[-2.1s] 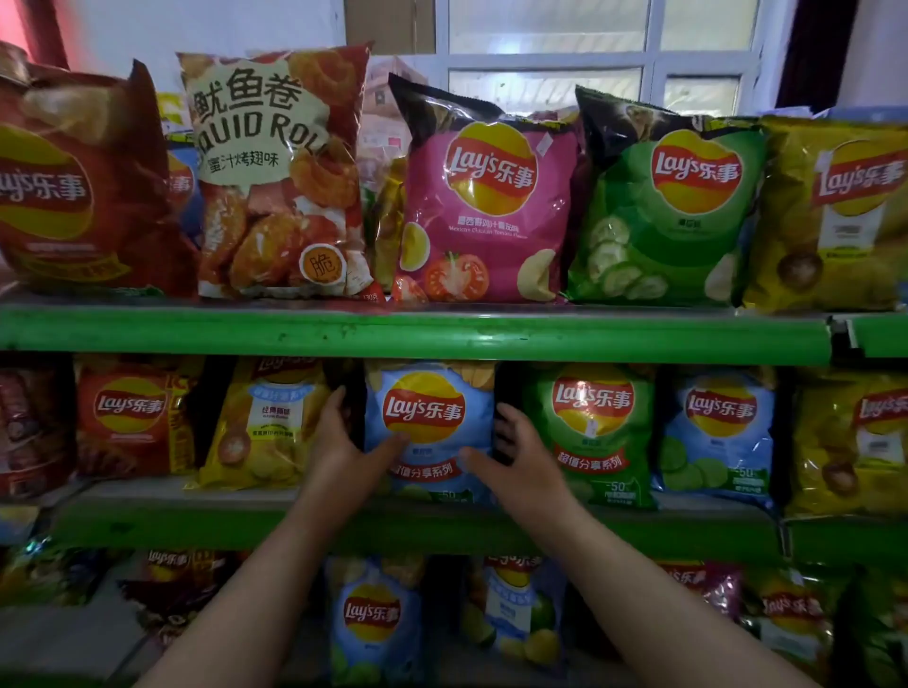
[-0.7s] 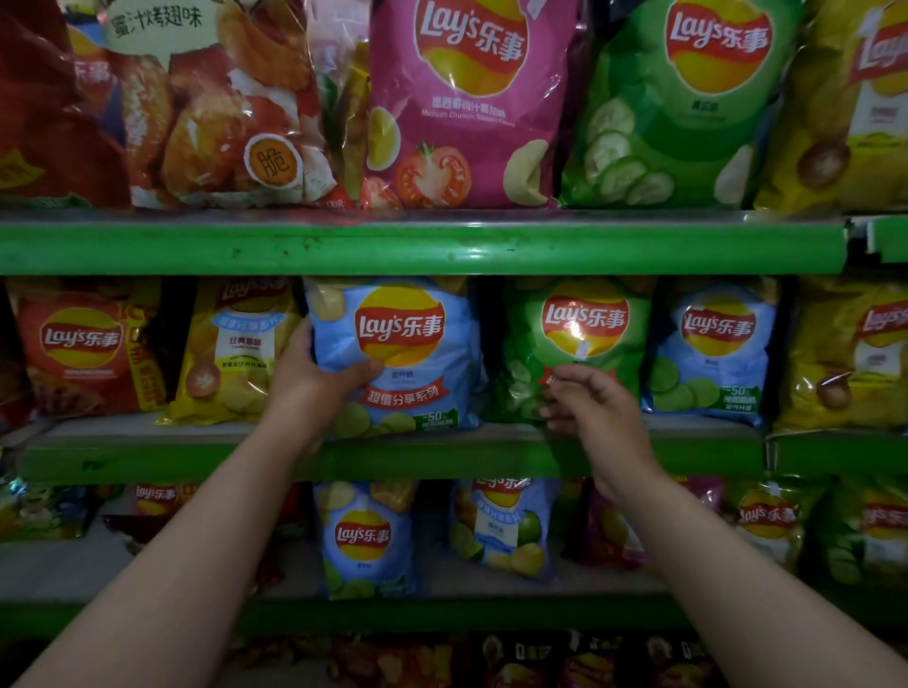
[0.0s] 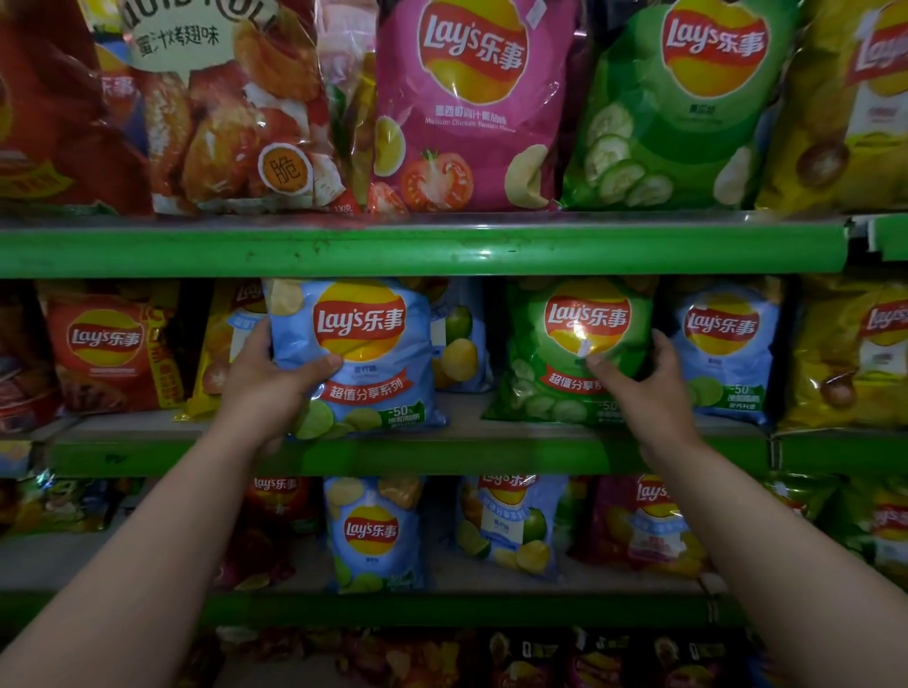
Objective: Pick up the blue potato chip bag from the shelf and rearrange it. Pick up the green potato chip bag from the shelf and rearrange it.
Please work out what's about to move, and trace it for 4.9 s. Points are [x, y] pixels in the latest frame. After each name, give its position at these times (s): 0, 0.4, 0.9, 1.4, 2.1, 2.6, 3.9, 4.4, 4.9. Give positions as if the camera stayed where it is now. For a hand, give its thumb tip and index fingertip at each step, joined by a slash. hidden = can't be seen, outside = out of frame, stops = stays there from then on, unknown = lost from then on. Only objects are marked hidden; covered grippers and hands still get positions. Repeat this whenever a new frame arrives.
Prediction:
large blue lime Lay's bag with red banner: [355, 356] [420, 352] [431, 353] [464, 356] stops
green cucumber Lay's bag with red banner: [576, 349] [592, 349] [673, 381] [703, 392] [860, 569] [872, 574] [711, 491] stops
pink Lay's bag with blue banner: [645, 522] [645, 522] [645, 522] [645, 522] [672, 518] [669, 519] [606, 526] [686, 358] [735, 273]
left hand: [338, 355]/[311, 316] [398, 345]/[372, 313] [410, 377]/[370, 332] [466, 460]/[464, 449] [660, 504]/[625, 475] [638, 499]/[594, 468] [561, 508]/[529, 461] [530, 262]/[496, 223] [557, 73]/outside
right hand: [590, 353]/[648, 327] [602, 353]/[642, 317] [693, 399]/[711, 360] [723, 425]/[738, 380] [892, 629]/outside [895, 634]/[907, 569] [674, 521]/[677, 493] [725, 396]/[731, 313] [769, 286]/[794, 228]

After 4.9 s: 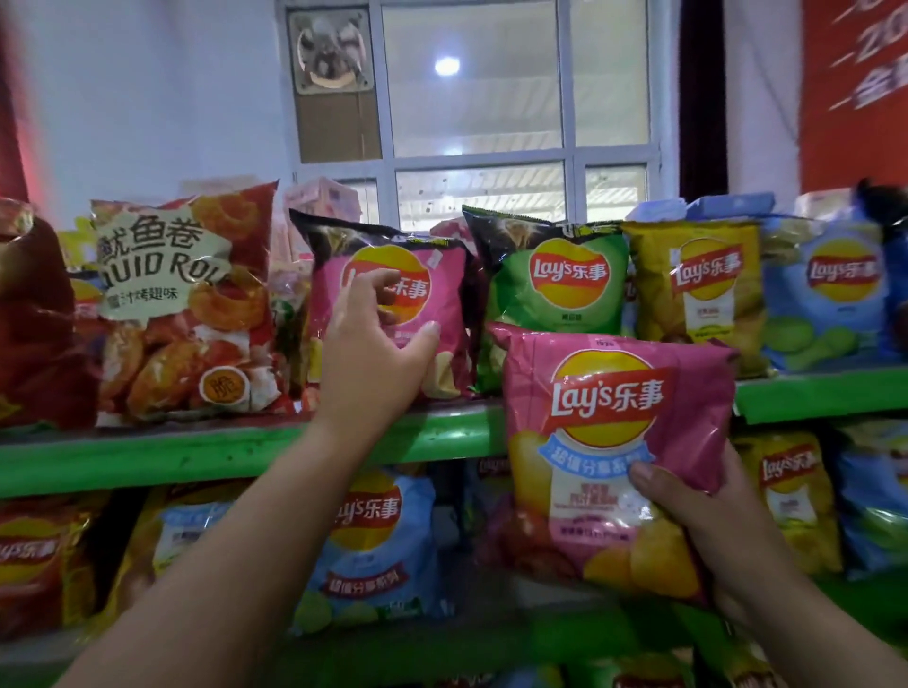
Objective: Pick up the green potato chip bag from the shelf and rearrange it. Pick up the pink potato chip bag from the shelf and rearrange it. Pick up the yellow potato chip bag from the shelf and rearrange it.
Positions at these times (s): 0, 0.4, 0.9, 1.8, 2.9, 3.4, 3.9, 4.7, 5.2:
pink Lay's bag with blue banner: [610, 461] [722, 451] [785, 456] [602, 275] [546, 318] stops
green cucumber Lay's bag with black top: [553, 284] [549, 295] [552, 228] [326, 297] [536, 626] outside outside outside outside
left hand: [437, 319]/[403, 275] [568, 300]/[479, 249] [571, 252]/[487, 179] [318, 318]/[205, 233] outside/[423, 578] outside/[444, 670] [487, 671]/[444, 668] outside outside
right hand: [633, 478]/[649, 418] [755, 467]/[767, 417] [819, 473]/[831, 418] [609, 277]/[647, 247] [572, 680]/[570, 583] outside outside/[682, 684] outside/[538, 658] outside/[516, 671]

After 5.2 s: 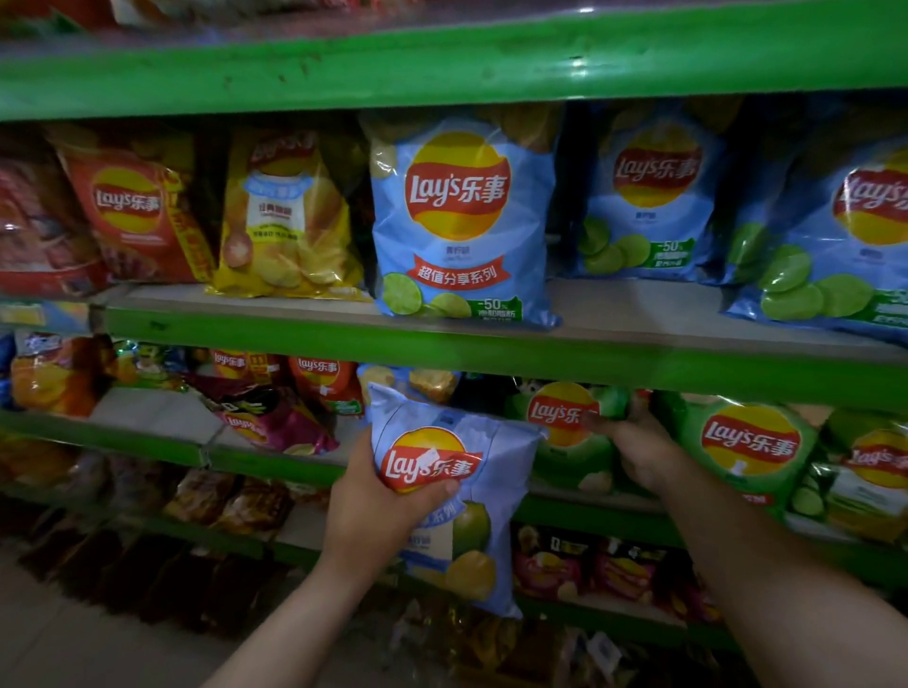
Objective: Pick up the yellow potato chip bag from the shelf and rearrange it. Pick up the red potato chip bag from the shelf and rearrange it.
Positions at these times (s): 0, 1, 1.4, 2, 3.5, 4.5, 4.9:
light blue Lay's bag with citrus pictures: [451, 496] [715, 296] [685, 235] [706, 253] stops
small magenta Lay's bag with black top: [263, 416] [263, 416] [263, 416] [255, 415] [324, 559] [458, 543] [440, 540]
small red Lay's bag with yellow stripe: [456, 543] [456, 543] [456, 543] [456, 543] [432, 540] [469, 630] [433, 567]
left hand: [454, 486]/[408, 432] [542, 339]/[504, 257] [385, 358]/[366, 317] [211, 407]/[168, 389] [294, 549]/[297, 543] [433, 520]/[431, 513] [406, 521]/[416, 515]
right hand: [572, 417]/[599, 394] [779, 223]/[752, 214] [712, 150]/[692, 163] [577, 273]/[628, 229] [437, 563]/[441, 506] [483, 619]/[473, 590] [446, 564]/[442, 539]

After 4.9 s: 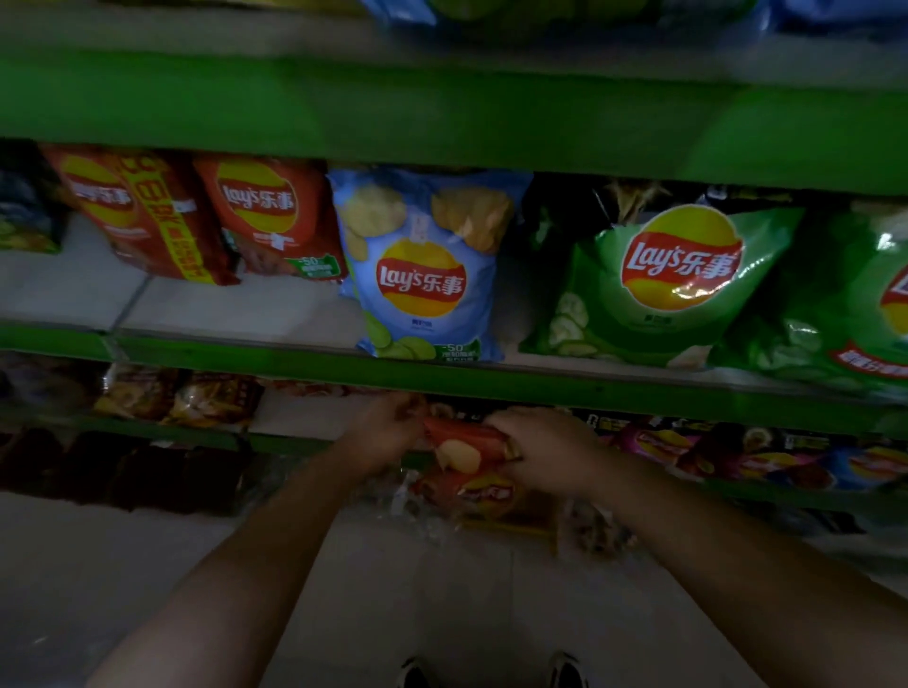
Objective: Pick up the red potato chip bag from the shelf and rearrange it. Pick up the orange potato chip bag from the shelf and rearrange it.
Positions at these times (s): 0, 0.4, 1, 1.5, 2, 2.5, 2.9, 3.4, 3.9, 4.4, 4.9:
small magenta Lay's bag with black top: [466, 433] [448, 439] [404, 452] [404, 452] [404, 452] hidden hidden hidden hidden hidden hidden
small red Lay's bag with yellow stripe: [468, 468] [352, 427] [219, 268] [251, 256] [194, 242] stops
yellow Lay's bag with blue banner: outside outside outside outside outside outside outside outside [59, 9] outside outside
left hand: [429, 417]/[440, 409] [356, 457]/[324, 376] [211, 264]/[198, 224] [216, 257]/[188, 207] outside unknown
right hand: [490, 468]/[479, 437] [368, 424]/[345, 357] [327, 311]/[325, 270] [197, 197]/[216, 155] outside unknown

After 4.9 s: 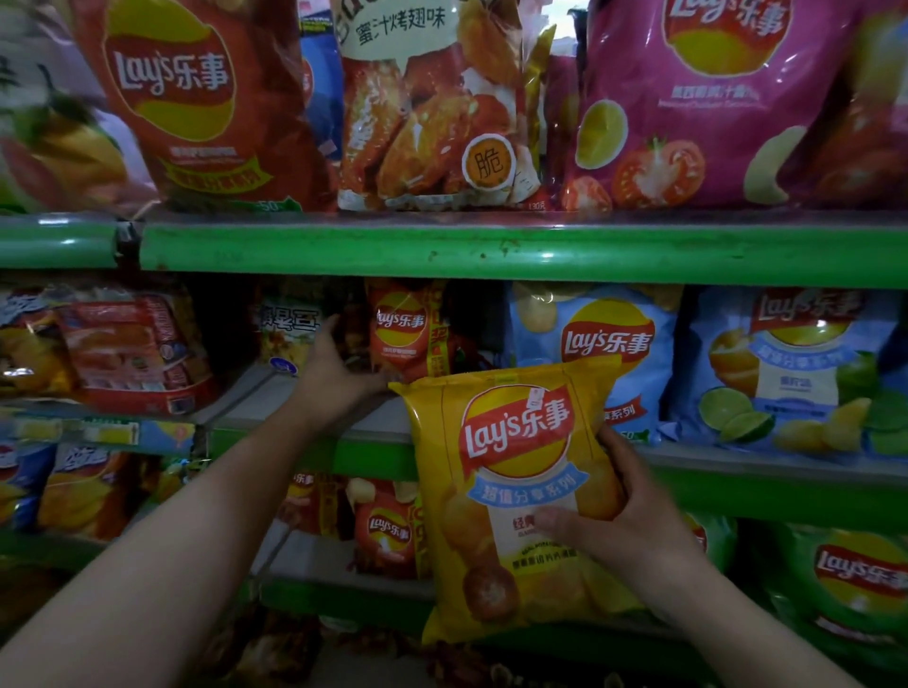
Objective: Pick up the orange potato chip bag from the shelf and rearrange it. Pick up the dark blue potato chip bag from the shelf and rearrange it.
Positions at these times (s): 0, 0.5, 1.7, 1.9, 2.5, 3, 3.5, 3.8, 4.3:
yellow Lay's bag with blue banner: [518, 496] [585, 385] [692, 57] [533, 28] [440, 87] [421, 167] stops
orange-red squid roll snack bag: [440, 99] [440, 99] outside outside [83, 243] [149, 444] [263, 607] [291, 671] [339, 642]
left hand: [407, 377]/[345, 316] [369, 144]/[334, 99] outside [126, 142]/outside [150, 352]/outside [217, 535]/[54, 393] outside/[204, 593] outside/[242, 638] [336, 661]/[314, 616]
right hand: [531, 536]/[586, 435] [606, 452]/[639, 330] [691, 70]/outside [510, 29]/outside [417, 97]/[519, 27] [273, 403]/[320, 328] [307, 588]/[327, 542] outside/[357, 632] [380, 668]/[397, 646]

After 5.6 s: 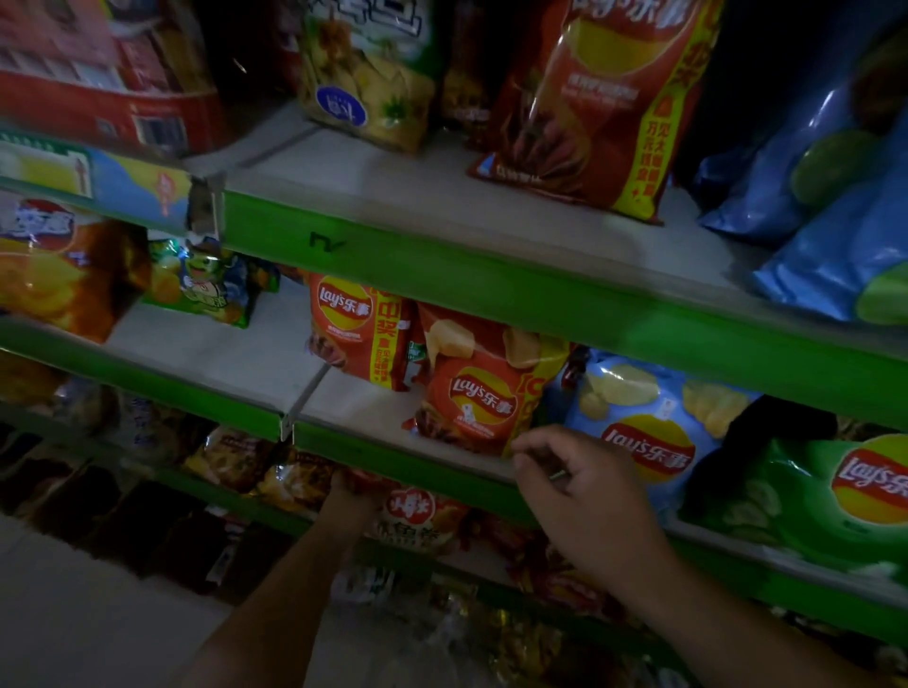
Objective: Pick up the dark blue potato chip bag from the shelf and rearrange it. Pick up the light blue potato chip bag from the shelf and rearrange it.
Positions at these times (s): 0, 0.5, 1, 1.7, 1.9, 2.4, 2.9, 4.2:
small red Lay's bag with yellow stripe: [603, 99] [603, 99] [607, 88] [327, 385] [313, 399] [344, 360] [376, 403] hidden
orange-red squid roll snack bag: [411, 514] [434, 576] [434, 576] [434, 576] [434, 576] [434, 576] hidden hidden
left hand: [400, 482]/[361, 454] [365, 444]/[366, 422] [374, 373]/[375, 364] [368, 424]/[343, 348] [331, 420]/[314, 366] [363, 372]/[270, 328] [505, 133]/[425, 103] unknown
right hand: [513, 455]/[502, 451] [651, 85]/outside [642, 3]/[708, 33] [352, 500]/[393, 327] [429, 415]/[438, 337] [625, 261]/[573, 192] unknown

